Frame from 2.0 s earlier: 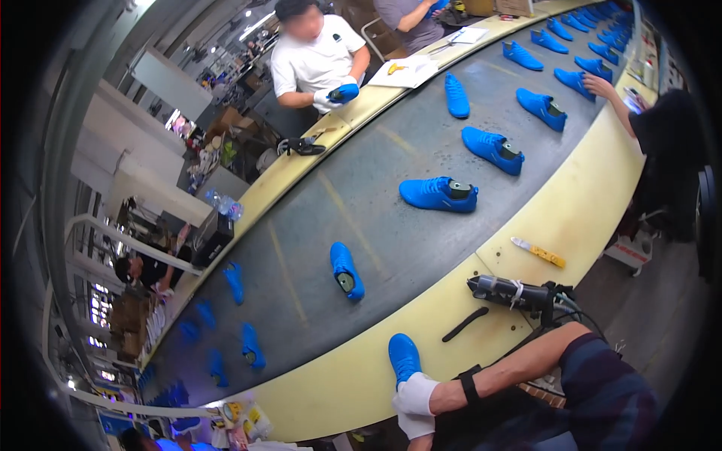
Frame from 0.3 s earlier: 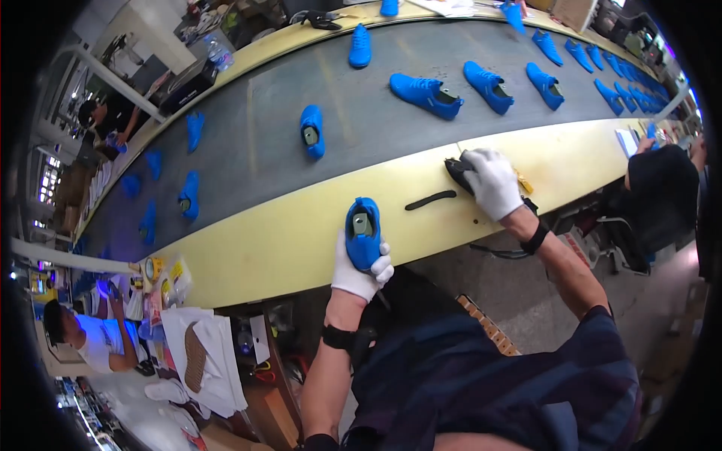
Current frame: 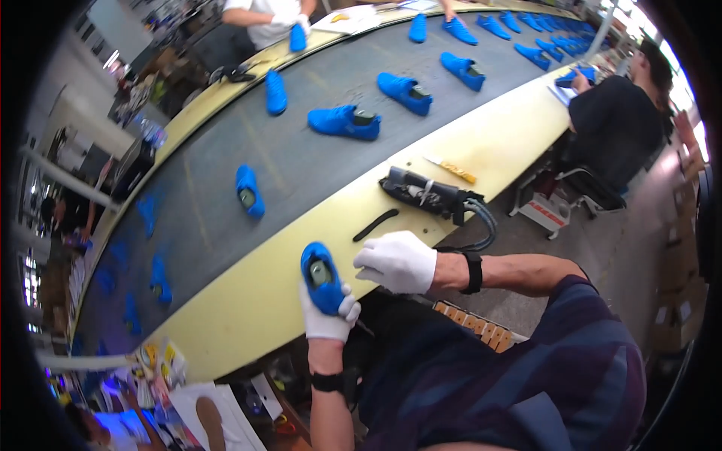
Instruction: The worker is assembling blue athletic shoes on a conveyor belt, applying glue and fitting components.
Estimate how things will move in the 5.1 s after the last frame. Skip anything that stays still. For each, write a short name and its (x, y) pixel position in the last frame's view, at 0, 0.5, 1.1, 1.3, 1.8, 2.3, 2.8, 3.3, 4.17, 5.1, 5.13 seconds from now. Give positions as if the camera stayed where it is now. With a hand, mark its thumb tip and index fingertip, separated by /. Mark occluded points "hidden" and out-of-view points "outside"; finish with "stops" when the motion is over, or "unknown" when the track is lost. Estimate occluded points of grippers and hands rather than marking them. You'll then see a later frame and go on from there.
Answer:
blue athletic shoe: (322, 277) (321, 284) (327, 283) (321, 286) (331, 269) (325, 276) (200, 245) (185, 251) stops
blue athletic shoe: (249, 191) (249, 191) (249, 191) (249, 191) (249, 191) (249, 191) (249, 191) (249, 191) (299, 255) (331, 255) (332, 254)
small black handheld iron: (423, 193) (423, 193) (423, 193) (419, 198) (419, 205) (396, 207) (405, 197) (396, 188) (413, 191) (403, 205) (403, 205)
left hand: (298, 280)/(338, 282) (301, 290)/(338, 287) (309, 292)/(341, 292) (305, 291)/(339, 290) (306, 267)/(343, 265) (308, 286)/(340, 282) (189, 265)/(213, 258) (207, 235)/(223, 237) (307, 282)/(288, 272) (348, 288)/(330, 285) (349, 288)/(329, 284)
right hand: (370, 264)/(367, 257) (448, 175)/(454, 166) (439, 164)/(445, 160) (401, 187)/(408, 177) (389, 221)/(403, 206) (373, 211)/(386, 198) (386, 196)/(399, 188) (382, 196)/(395, 186) (384, 190)/(397, 182) (337, 285)/(331, 275) (338, 283)/(332, 275)

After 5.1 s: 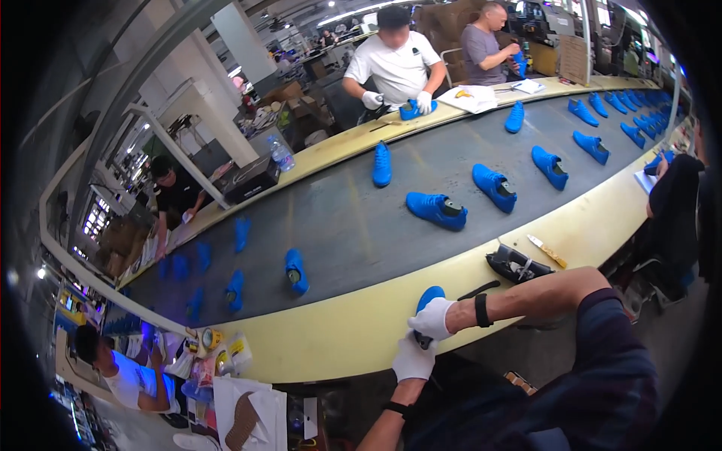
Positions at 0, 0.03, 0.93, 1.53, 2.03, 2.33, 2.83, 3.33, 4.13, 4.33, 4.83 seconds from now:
blue athletic shoe: (430, 309) (430, 309) (413, 310) (405, 312) (407, 311) (412, 327) (412, 344) (412, 321) (394, 330) (370, 294) (312, 254)
small black handheld iron: (518, 265) (518, 265) (518, 265) (518, 265) (518, 265) (518, 265) (518, 265) (496, 286) (494, 282) stops
left hand: (433, 341)/(418, 336) (434, 341)/(418, 335) (428, 339)/(413, 329) (411, 345)/(394, 338) (407, 343)/(394, 337) (384, 360)/(397, 366) (385, 352)/(420, 356) (392, 312)/(424, 321) (386, 336)/(412, 341) (350, 310)/(381, 318) (298, 277)/(319, 271)
right hand: (427, 336)/(424, 326) (427, 334)/(425, 326) (424, 339)/(421, 335) (403, 343)/(402, 337) (403, 344)/(399, 338) (411, 351)/(403, 344) (451, 291)/(447, 284) (477, 282)/(486, 273) (471, 282)/(484, 275) (473, 273)/(484, 267) (470, 273)/(483, 269)

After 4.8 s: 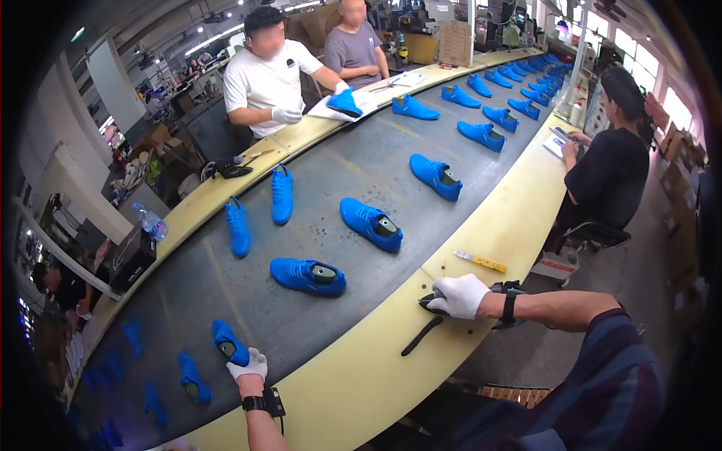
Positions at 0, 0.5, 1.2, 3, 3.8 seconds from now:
blue athletic shoe: (230, 343) (239, 376) stops
small black handheld iron: (456, 304) (478, 293) stops
left hand: (224, 363)/(244, 348) (348, 402)/(322, 392) (358, 411)/(336, 405) (363, 413)/(343, 406) (370, 411)/(350, 405)
right hand: (432, 305)/(443, 294) (435, 295)/(441, 290) (434, 284)/(445, 282) (440, 279)/(451, 279) (448, 274)/(457, 275)

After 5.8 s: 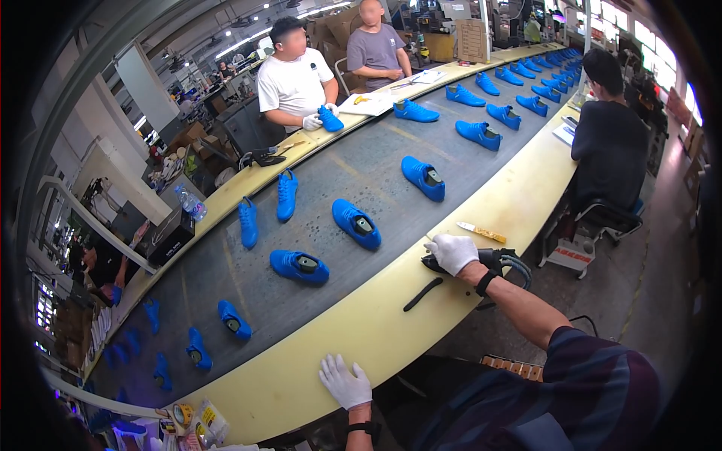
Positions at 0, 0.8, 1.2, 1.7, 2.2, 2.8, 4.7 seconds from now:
blue athletic shoe: (299, 266) (299, 266) (293, 270) (374, 317) (381, 322) (383, 315) (379, 325)
right hand: (429, 245)/(437, 245) (334, 281)/(333, 266) (293, 281)/(301, 260) (376, 340)/(388, 320) (384, 356)/(378, 347) (379, 353)/(379, 347) (468, 221)/(469, 217)

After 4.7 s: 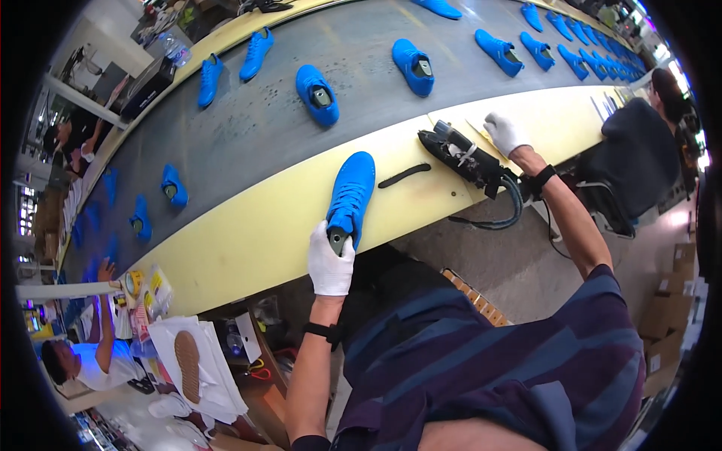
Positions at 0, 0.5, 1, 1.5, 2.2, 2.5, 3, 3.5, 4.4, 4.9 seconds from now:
blue athletic shoe: (350, 201) (349, 201) (352, 200) (353, 196) (359, 196) (347, 211) (357, 207) (362, 205) (370, 217) (380, 189)
small black handheld iron: (460, 157) (460, 157) (460, 157) (460, 157) (460, 157) (460, 157) (460, 158) (462, 156) (458, 157) (442, 219)
yellow-handled knife: (485, 135) (484, 101) (366, 207) (422, 177) (482, 146) (501, 137) stops
left hand: (345, 240)/(320, 222) (347, 237)/(323, 220) (349, 237)/(326, 222) (356, 239)/(333, 223) (344, 242)/(324, 230) (315, 255)/(357, 262) (337, 244)/(370, 239) (342, 241)/(378, 239) (347, 225)/(382, 229) (356, 183)/(395, 192)
right hand: (483, 123)/(485, 119) (491, 114)/(489, 114) (386, 205)/(379, 199) (374, 225)/(369, 222) (486, 118)/(490, 115) (482, 116)/(478, 103) (445, 133)/(448, 120) (413, 172)/(407, 147) (442, 142)/(446, 135) (438, 256)/(454, 224)

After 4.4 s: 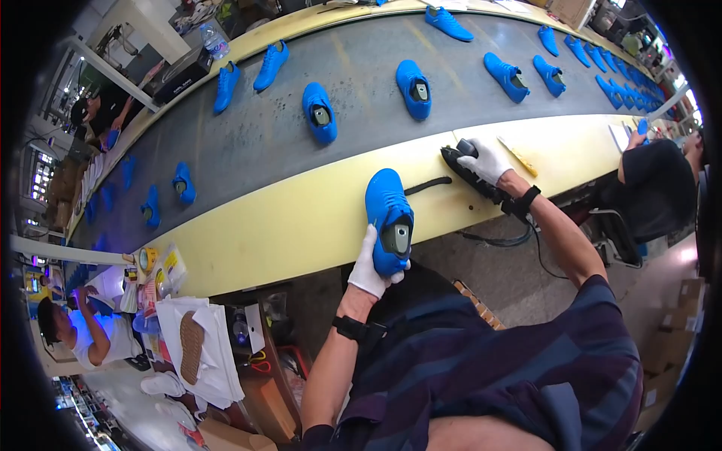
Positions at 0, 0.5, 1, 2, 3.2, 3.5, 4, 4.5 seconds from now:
blue athletic shoe: (389, 221) (401, 195) (385, 227) (384, 244) (368, 224) (364, 223) stops
small black handheld iron: (474, 173) (454, 220) (473, 178) (397, 193) (428, 178) (426, 199) (385, 211) (397, 220)
left hand: (368, 225)/(399, 233) (381, 186)/(415, 199) (357, 243)/(396, 247) (352, 250)/(387, 255) (368, 245)/(347, 232) (352, 237)/(350, 233) (354, 245)/(353, 238) (355, 244)/(352, 238)
right hand: (461, 159)/(465, 152) (449, 253)/(464, 226) (453, 168)/(466, 160) (373, 206)/(387, 197) (399, 183)/(410, 178) (406, 212)/(420, 203) (362, 226)/(379, 213) (374, 233)/(390, 226)

